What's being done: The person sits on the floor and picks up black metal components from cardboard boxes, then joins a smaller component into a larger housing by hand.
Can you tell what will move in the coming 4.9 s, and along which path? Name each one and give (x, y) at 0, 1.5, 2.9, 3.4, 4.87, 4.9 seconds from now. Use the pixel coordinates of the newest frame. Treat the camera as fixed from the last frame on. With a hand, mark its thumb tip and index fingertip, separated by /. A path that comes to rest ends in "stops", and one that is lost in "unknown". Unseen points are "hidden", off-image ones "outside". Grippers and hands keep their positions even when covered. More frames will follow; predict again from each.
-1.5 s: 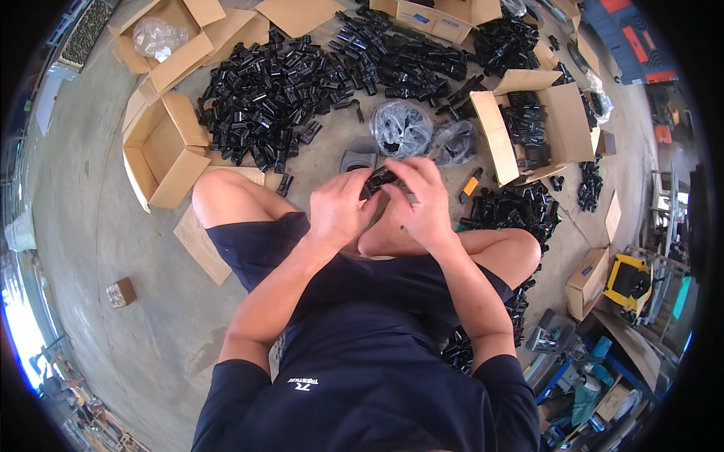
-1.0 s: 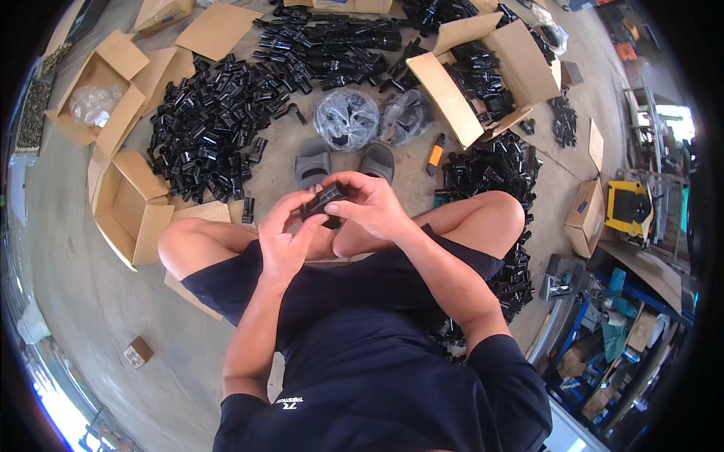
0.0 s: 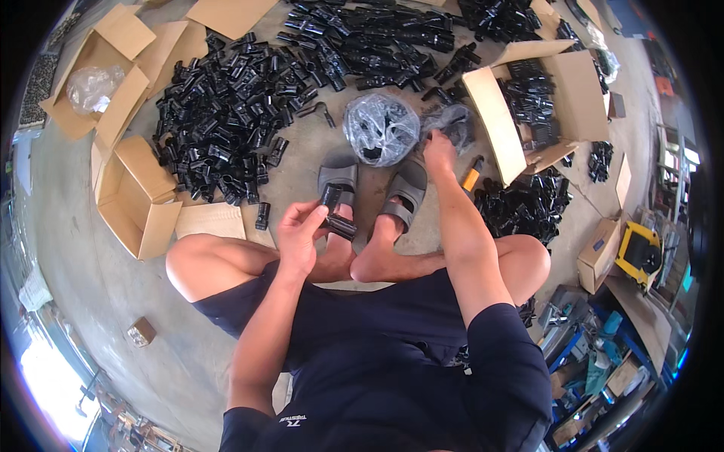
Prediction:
black metal T-shaped pipe joint: (336, 215) (341, 200) (352, 202) (348, 207) (340, 215) (340, 214)
left hand: (320, 209)/(318, 204) (329, 209)/(323, 203) (343, 207)/(339, 204) (338, 212)/(336, 208) (328, 219)/(324, 211) (326, 218)/(323, 210)
right hand: (427, 140)/(431, 137) (348, 203)/(347, 197) (363, 201)/(361, 202) (360, 208)/(359, 207) (347, 216)/(349, 212) (346, 216)/(347, 212)

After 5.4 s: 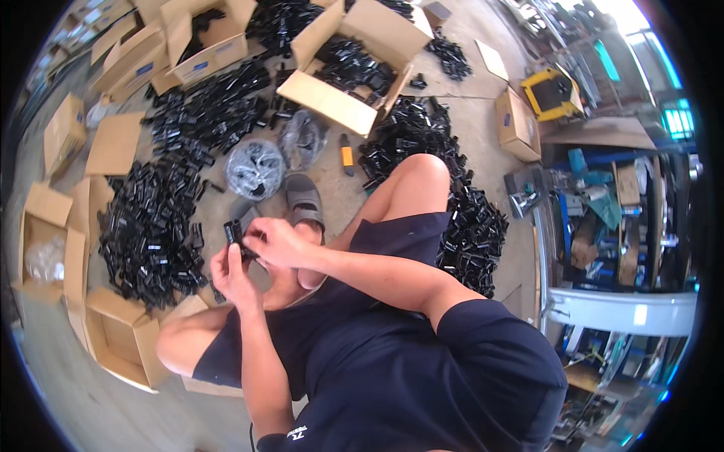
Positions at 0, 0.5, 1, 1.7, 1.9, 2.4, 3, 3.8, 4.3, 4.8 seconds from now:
black metal joint half shell: (209, 186) (209, 186) (209, 186) (209, 186) (209, 186) (236, 258) (248, 227) (197, 281) (221, 247) (235, 202)
black metal joint half shell: hidden hidden hidden hidden hidden hidden hidden (268, 106) (255, 300) (252, 239)
left hand: (235, 248)/(232, 244) (258, 241)/(257, 232) (254, 246)/(261, 243) (258, 241)/(265, 238) (256, 241)/(262, 238) (213, 235)/(229, 227) (229, 220)/(235, 221) (164, 309)/(174, 289) (201, 333)/(181, 307) (334, 410)/(340, 408)
right hand: (248, 241)/(251, 237) (378, 149)/(385, 144) (279, 166)/(288, 159) (253, 181)/(256, 178) (229, 203)/(230, 199) (243, 225)/(235, 223) (294, 121)/(289, 114) (276, 109)/(273, 103) (234, 319)/(236, 305) (235, 247)/(242, 235)

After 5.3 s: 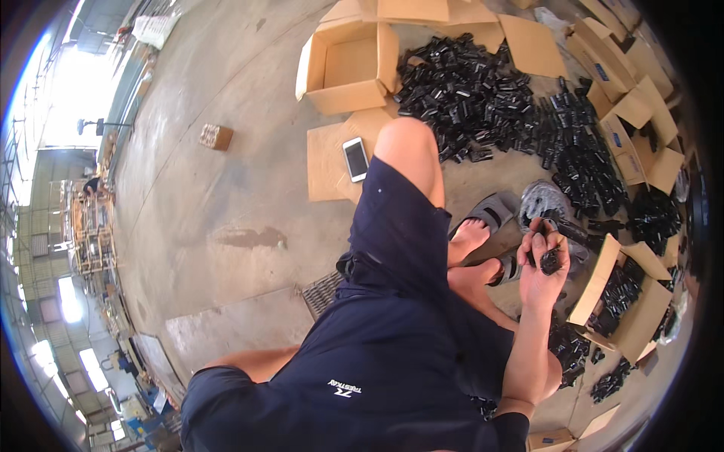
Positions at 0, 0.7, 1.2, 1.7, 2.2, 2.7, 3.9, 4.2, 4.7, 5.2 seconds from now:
black metal joint half shell: (554, 223) (564, 229) (563, 226) (566, 226) (567, 228) (560, 221) (509, 259) (514, 257) (516, 265) (511, 266)
black metal joint half shell: (549, 261) (550, 264) (553, 258) (556, 257) (561, 259) (550, 252) (518, 275) (505, 277) (509, 287) (503, 279)
left hand: (316, 330)/(310, 332) (325, 280)/(318, 283) (327, 286)/(320, 288) (327, 297)/(321, 299) (324, 308)/(318, 308) (306, 238)/(306, 236) (512, 245)/(518, 249) (511, 246)/(517, 251) (515, 267)/(521, 259) (508, 261)/(514, 257)
right hand: (535, 240)/(545, 246) (543, 243)/(552, 253) (545, 239)/(553, 247) (548, 241)/(556, 246) (554, 240)/(563, 249) (541, 238)/(551, 236) (515, 277)/(519, 272) (524, 271)/(522, 270) (533, 270)/(531, 272) (519, 268)/(527, 262)

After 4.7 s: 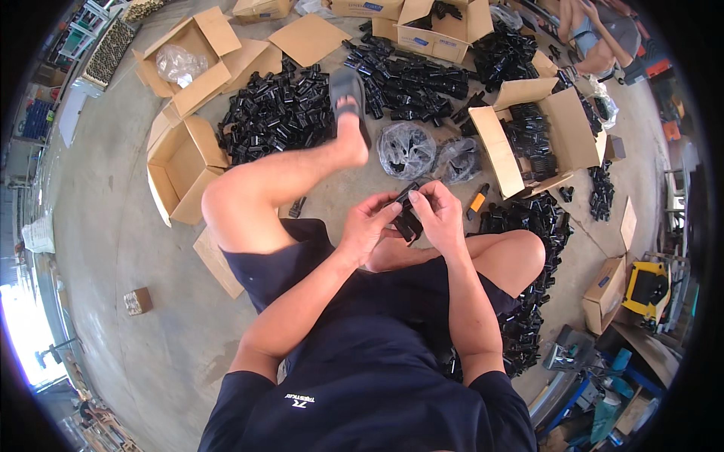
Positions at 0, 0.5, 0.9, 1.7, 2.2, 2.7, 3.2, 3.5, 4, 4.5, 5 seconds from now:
black metal joint half shell: (404, 203) (406, 206) (401, 199) (405, 195) (405, 198) (407, 200) (363, 164) (356, 158) (367, 160) stops
black metal joint half shell: (409, 224) (406, 223) (403, 214) (404, 212) (403, 212) (407, 214) (367, 174) (361, 168) stops
left hand: (396, 205)/(400, 196) (395, 207)/(400, 199) (394, 201)/(394, 188) (391, 192)/(400, 187) (396, 198)/(400, 189) (400, 204)/(403, 197) (356, 166)/(360, 163) (350, 158)/(352, 158) (370, 168)/(362, 156) stops
right hand: (413, 193)/(416, 196) (408, 203)/(412, 193) (404, 200)/(404, 190) (405, 200)/(409, 187) (406, 199)/(410, 189) (407, 199)/(407, 192) (412, 167)/(413, 168) (403, 174)/(406, 174) (401, 175)/(404, 172) (399, 179)/(403, 173) (401, 173)/(404, 171)

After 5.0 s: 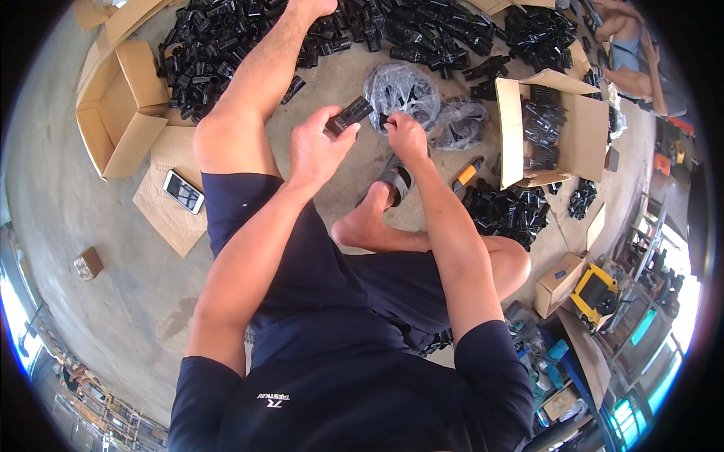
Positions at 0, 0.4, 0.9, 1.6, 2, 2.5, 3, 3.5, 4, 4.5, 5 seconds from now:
black metal joint half shell: (350, 115) (363, 119) (373, 128) (386, 145) (382, 148) (370, 135) (376, 137) (350, 110) (351, 113) (361, 116) (371, 116)
black metal joint half shell: (350, 121) (364, 124) (370, 134) (385, 164) (379, 167) (373, 151) (377, 154) (357, 121) (360, 124) (370, 130) (377, 131)
left hand: (355, 130)/(344, 114) (360, 132)/(353, 113) (366, 141)/(364, 122) (380, 155)/(385, 131) (371, 148)/(376, 132) (360, 128)/(365, 121) (367, 131)/(369, 124) (333, 104)/(341, 100) (331, 106)/(341, 100) (342, 109)/(351, 104) (354, 111)/(358, 103)
right hand: (389, 125)/(393, 122) (400, 132)/(403, 123) (382, 137)/(381, 132) (390, 151)/(395, 126) (398, 138)/(399, 118) (434, 139)/(435, 139) (433, 146)/(435, 145) (367, 162)/(370, 158) (333, 175)/(334, 164) (397, 143)/(399, 131) (384, 113)/(386, 108)

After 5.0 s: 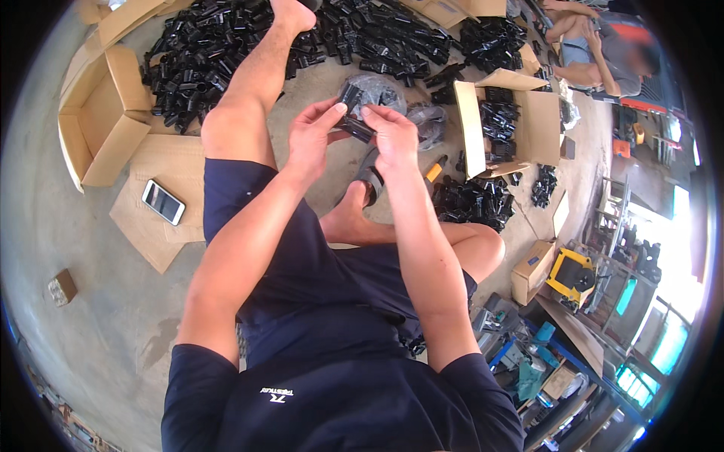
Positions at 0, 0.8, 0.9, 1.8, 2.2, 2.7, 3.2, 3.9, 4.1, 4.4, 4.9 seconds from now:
black metal joint half shell: (352, 113) (352, 113) (353, 113) (356, 116) (358, 118) (359, 119) (361, 122) (362, 125) stops
black metal joint half shell: (358, 127) (356, 129) (356, 130) (357, 132) (358, 135) (359, 136) (361, 139) (362, 143) stops
left hand: (339, 108)/(340, 103) (342, 108)/(343, 103) (342, 108)/(343, 103) (347, 112)/(348, 106) (348, 113)/(350, 107) (349, 113)/(350, 107) (352, 116)/(353, 110) (355, 118)/(356, 114) stops
right hand: (363, 110)/(364, 107) (359, 112)/(360, 114) (359, 111)/(360, 114) (362, 119)/(363, 119) (363, 122)/(366, 124) (365, 122)/(367, 125) (368, 126)/(373, 126) (372, 127)/(373, 131) stops

